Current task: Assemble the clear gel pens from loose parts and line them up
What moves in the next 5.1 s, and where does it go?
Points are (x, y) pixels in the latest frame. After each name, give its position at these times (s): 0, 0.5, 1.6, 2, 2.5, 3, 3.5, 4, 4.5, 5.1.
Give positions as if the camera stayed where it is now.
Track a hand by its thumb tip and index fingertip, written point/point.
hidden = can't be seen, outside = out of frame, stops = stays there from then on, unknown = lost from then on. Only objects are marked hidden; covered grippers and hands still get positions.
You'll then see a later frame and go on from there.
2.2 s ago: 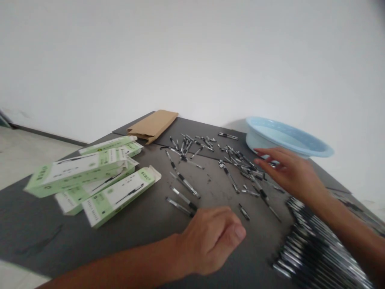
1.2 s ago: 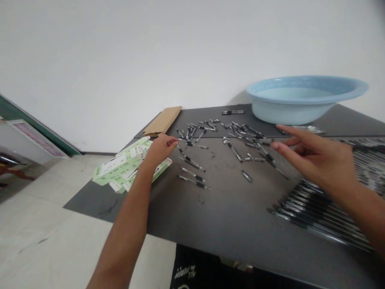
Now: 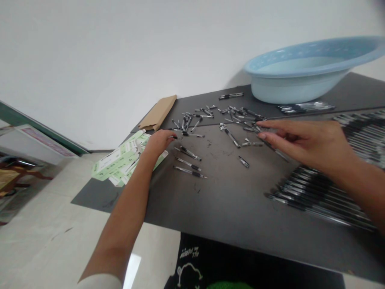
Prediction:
clear gel pen barrel with black grip: (173, 138) (186, 132) (199, 154) (203, 158) (200, 154) (200, 154) (206, 154) (206, 153) stops
left hand: (178, 139)/(177, 134) (189, 134)/(190, 127) (200, 154)/(202, 158) (203, 159)/(205, 162) (197, 157)/(199, 161) (197, 155)/(199, 161) (204, 158)/(200, 160) (206, 157)/(201, 159) (204, 157)/(200, 158) (202, 156)/(200, 158)
right hand: (266, 136)/(260, 125) (266, 135)/(261, 128) (259, 141)/(258, 133) (251, 139)/(246, 135) (202, 124)/(197, 124) (189, 117)/(189, 118) (187, 121)/(188, 119) stops

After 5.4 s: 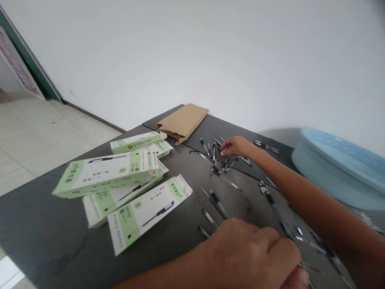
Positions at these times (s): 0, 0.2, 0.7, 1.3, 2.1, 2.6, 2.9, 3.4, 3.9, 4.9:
clear gel pen barrel with black grip: (301, 264) (300, 265) (293, 257) (309, 283) outside outside outside (287, 286) (285, 276) (289, 276)
clear pen cap with black clip: (222, 149) (223, 148) (246, 151) outside outside outside outside outside outside outside
left hand: (302, 278)/(284, 267) (302, 279)/(283, 267) (296, 269)/(287, 272) outside outside outside outside outside outside outside
right hand: (222, 153)/(222, 150) (221, 152)/(222, 150) (246, 155)/(242, 150) outside outside outside outside outside (336, 244)/(323, 235) (343, 246)/(324, 231)

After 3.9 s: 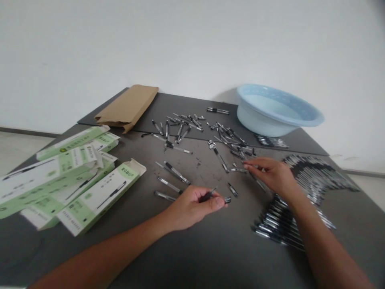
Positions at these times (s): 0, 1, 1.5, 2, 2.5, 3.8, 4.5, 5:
clear gel pen barrel with black grip: (205, 197) (204, 195) (213, 210) (214, 210) (214, 213) (212, 210) (214, 216) (215, 219)
clear pen cap with black clip: (227, 200) (227, 199) (234, 217) (233, 217) (235, 219) hidden hidden hidden
small silver pen tip cone: hidden (239, 161) (234, 201) (234, 198) (231, 204) (224, 205) (226, 212) (226, 215)
left hand: (227, 201)/(227, 210) (227, 201)/(225, 208) (232, 213)/(231, 227) (232, 215)/(230, 228) (233, 218)/(234, 231) (230, 214)/(232, 217) (227, 221)/(223, 230) (227, 222)/(220, 233)
right hand: (247, 166)/(243, 164) (242, 165)/(237, 161) (238, 207)/(233, 202) (237, 204)/(232, 193) (235, 209)/(228, 195) (227, 222)/(220, 201) (228, 221)/(221, 207) (228, 225)/(228, 212)

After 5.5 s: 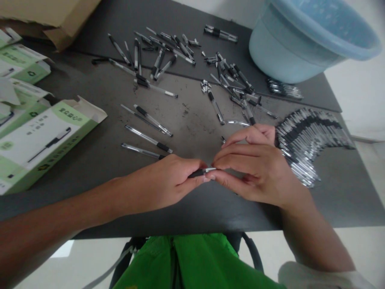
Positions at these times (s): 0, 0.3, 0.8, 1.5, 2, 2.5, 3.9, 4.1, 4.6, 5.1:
clear gel pen barrel with black grip: (196, 173) (196, 173) (195, 171) (190, 159) (183, 157) (189, 170) (199, 159) (205, 155) (203, 153) (206, 161)
clear pen cap with black clip: hidden hidden hidden (216, 161) (219, 166) (232, 150) (218, 150) (223, 145) (222, 146) (221, 156)
small silver pen tip cone: (210, 169) (207, 171) (210, 169) (203, 151) (192, 142) (201, 162) hidden hidden hidden hidden
left hand: (211, 178)/(199, 186) (210, 178)/(198, 188) (208, 179)/(199, 185) (211, 162)/(209, 168) (219, 173)/(214, 171) (200, 159)/(187, 183) (198, 163)/(191, 182) (201, 163)/(199, 175) (199, 161)/(197, 174) (201, 169)/(203, 181)
right hand: (213, 178)/(211, 167) (217, 175)/(211, 170) (214, 178)/(207, 165) (219, 184)/(218, 146) (218, 175)/(218, 168) (228, 153)/(230, 150) (217, 158)/(218, 142) (221, 156)/(230, 128) (228, 155)/(232, 134) (206, 172)/(204, 154)

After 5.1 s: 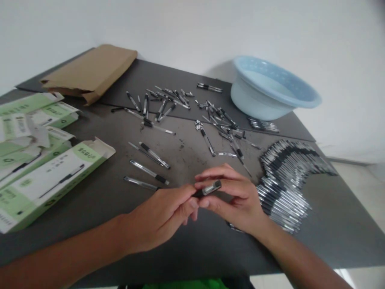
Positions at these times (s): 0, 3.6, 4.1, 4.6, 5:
clear gel pen barrel with black grip: (199, 193) (205, 89) (210, 90) stops
clear pen cap with black clip: (211, 188) (199, 88) stops
right hand: (199, 204)/(195, 188) (207, 90)/(209, 86) (221, 132)/(219, 125) (273, 209)/(259, 195) (248, 163)/(244, 159)

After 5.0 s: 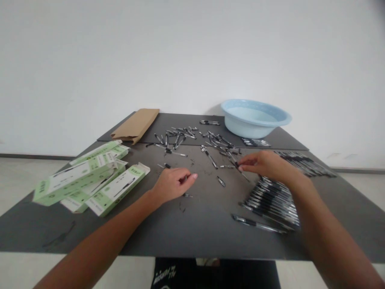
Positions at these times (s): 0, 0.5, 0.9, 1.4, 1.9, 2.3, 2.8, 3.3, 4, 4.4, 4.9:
capped clear gel pen: (259, 225) (259, 225) (259, 225) (260, 227) (246, 222) (248, 216) (268, 217) (269, 215) (264, 216) stops
left hand: (196, 177)/(187, 182) (193, 174)/(184, 184) (196, 177)/(186, 186) (204, 190)/(194, 197) (206, 196)/(195, 201) (206, 198)/(195, 204) (207, 200)/(196, 206) (207, 201)/(196, 208) (209, 205)/(199, 212) stops
right hand: (240, 168)/(238, 166) (229, 170)/(226, 167) (227, 172)/(225, 169) (252, 221)/(250, 217) (255, 220)/(252, 218) (261, 215)/(256, 214) (259, 211)/(256, 208) (259, 209)/(256, 207) (227, 174)/(228, 174) (207, 157)/(211, 158) (208, 160)/(215, 159)

